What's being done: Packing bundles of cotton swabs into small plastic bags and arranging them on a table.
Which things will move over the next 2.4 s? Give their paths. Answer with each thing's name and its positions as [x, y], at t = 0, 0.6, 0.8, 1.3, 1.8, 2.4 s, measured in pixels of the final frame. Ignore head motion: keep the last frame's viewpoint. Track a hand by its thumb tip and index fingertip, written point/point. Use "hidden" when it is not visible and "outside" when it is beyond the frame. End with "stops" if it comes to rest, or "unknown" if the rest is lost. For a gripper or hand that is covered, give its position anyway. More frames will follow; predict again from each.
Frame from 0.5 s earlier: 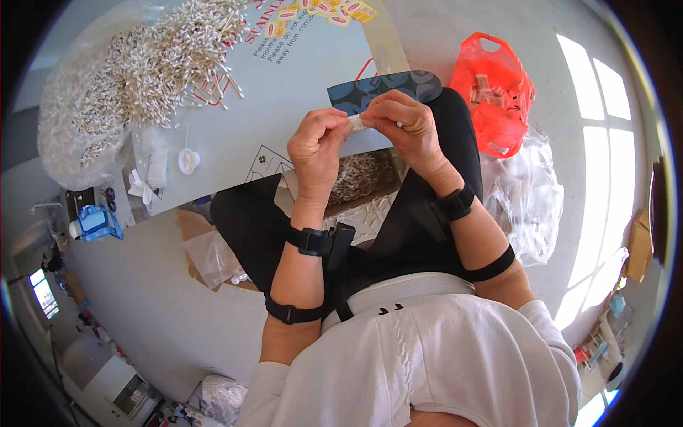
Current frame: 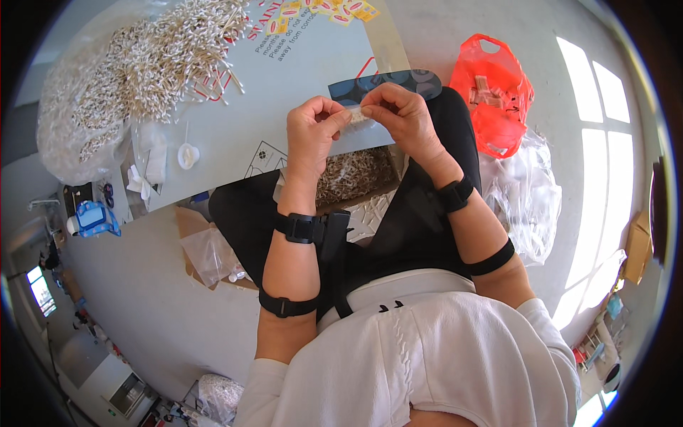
small clear bag of cotton swabs: [355, 116] [361, 125] [363, 131] [359, 129] [354, 165] [360, 203]
left hand: [348, 114]/[342, 115] [360, 120]/[359, 115] [362, 127]/[361, 120] [349, 133]/[351, 125] [339, 158]/[338, 158] [342, 167]/[336, 176]
right hand: [366, 111]/[369, 108] [363, 125]/[363, 119] [367, 128]/[368, 125] [374, 132]/[367, 122] [373, 154]/[365, 151] [371, 166]/[375, 173]

